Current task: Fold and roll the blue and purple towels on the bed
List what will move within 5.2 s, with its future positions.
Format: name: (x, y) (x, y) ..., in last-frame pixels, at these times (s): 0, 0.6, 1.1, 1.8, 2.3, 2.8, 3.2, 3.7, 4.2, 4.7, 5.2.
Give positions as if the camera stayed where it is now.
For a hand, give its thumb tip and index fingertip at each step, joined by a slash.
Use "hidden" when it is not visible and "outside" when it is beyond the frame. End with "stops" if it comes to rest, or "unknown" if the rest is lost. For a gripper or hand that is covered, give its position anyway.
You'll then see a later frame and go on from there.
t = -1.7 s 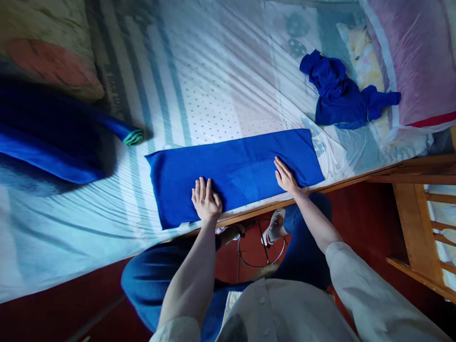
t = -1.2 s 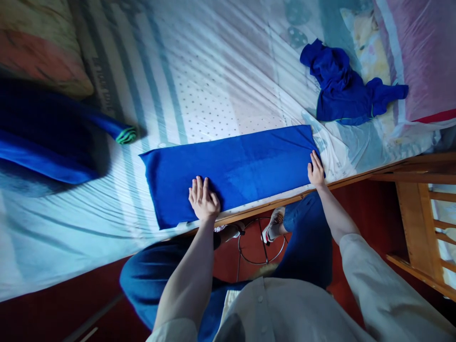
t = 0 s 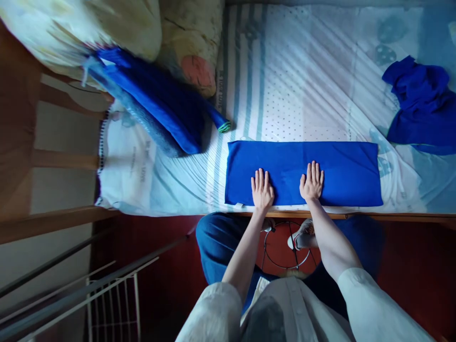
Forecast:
left hand: (270, 184)/(267, 169) (255, 176)/(256, 163) (231, 175)/(232, 164) (237, 148)/(228, 137) (271, 173)/(268, 160) (271, 174)/(268, 160) (272, 174)/(268, 159) (271, 173)/(268, 159) (237, 184)/(233, 169) (257, 154)/(251, 140) (239, 171)/(231, 158)
right hand: (303, 174)/(307, 161) (303, 174)/(307, 161) (302, 175)/(307, 162) (303, 176)/(307, 162) (302, 176)/(307, 162) (337, 158)/(345, 146) (356, 151)/(368, 139) (361, 184)/(367, 170) (360, 183)/(366, 168) (350, 155)/(355, 141) (360, 164)/(366, 152)

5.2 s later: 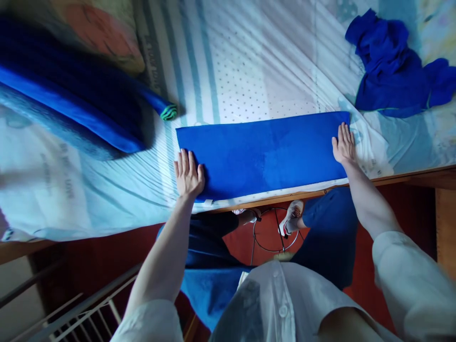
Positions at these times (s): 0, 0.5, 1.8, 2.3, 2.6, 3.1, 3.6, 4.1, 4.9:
blue towel with small white tag: (266, 157) (266, 157) (279, 156) (283, 157) (288, 168) (357, 230) (417, 266) hidden (271, 196)
left hand: (202, 164)/(190, 150) (228, 200)/(224, 183) (273, 121)/(276, 115) (273, 115)/(275, 114) (272, 113)/(279, 112) (282, 57)/(300, 54) unknown
right hand: (333, 138)/(338, 124) (314, 184)/(310, 179) (278, 185)/(276, 189) (281, 190)/(278, 194) (289, 203)/(287, 208) (422, 234)/(390, 208) unknown

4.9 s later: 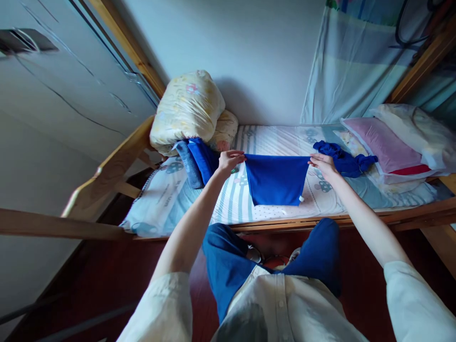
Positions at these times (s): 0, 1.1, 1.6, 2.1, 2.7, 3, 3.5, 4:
blue towel with small white tag: (276, 179) (276, 196) stops
left hand: (248, 155)/(244, 153) (253, 220)/(250, 218) (258, 203)/(255, 204) (257, 184)/(255, 187) (255, 179)/(255, 178) stops
right hand: (306, 156)/(309, 155) (298, 216)/(299, 217) (294, 205)/(293, 203) (290, 188)/(289, 186) (289, 180)/(288, 178) stops

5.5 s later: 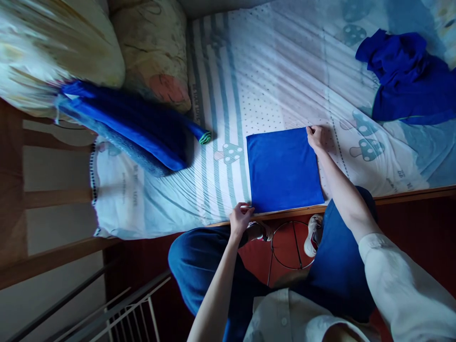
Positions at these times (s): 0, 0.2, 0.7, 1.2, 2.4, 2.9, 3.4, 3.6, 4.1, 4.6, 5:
blue towel with small white tag: (284, 169) (284, 169) (282, 171) (282, 171) (287, 175) (287, 174) (287, 179) (287, 177) (285, 171) (286, 175) (287, 178)
left hand: (253, 206)/(250, 206) (253, 207)/(250, 204) (272, 148)/(264, 135) (269, 153)/(260, 139) (255, 213)/(259, 204) unknown
right hand: (306, 125)/(306, 130) (305, 124)/(306, 130) (289, 143)/(292, 129) (294, 143)/(300, 127) (325, 201)/(324, 199) (320, 197)/(325, 200) (321, 200)/(325, 201) (321, 198)/(322, 194) (319, 188)/(320, 184) (321, 189)/(322, 188) (321, 193)/(322, 198)

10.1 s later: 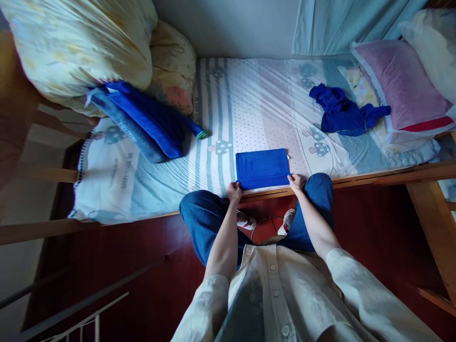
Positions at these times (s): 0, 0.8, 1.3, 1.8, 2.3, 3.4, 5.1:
right hand: (287, 175)/(287, 177) (290, 176)/(290, 173) (283, 184)/(280, 174) (286, 180)/(280, 174) (289, 185)/(281, 180) (286, 172)/(288, 179) (291, 176)/(291, 177)

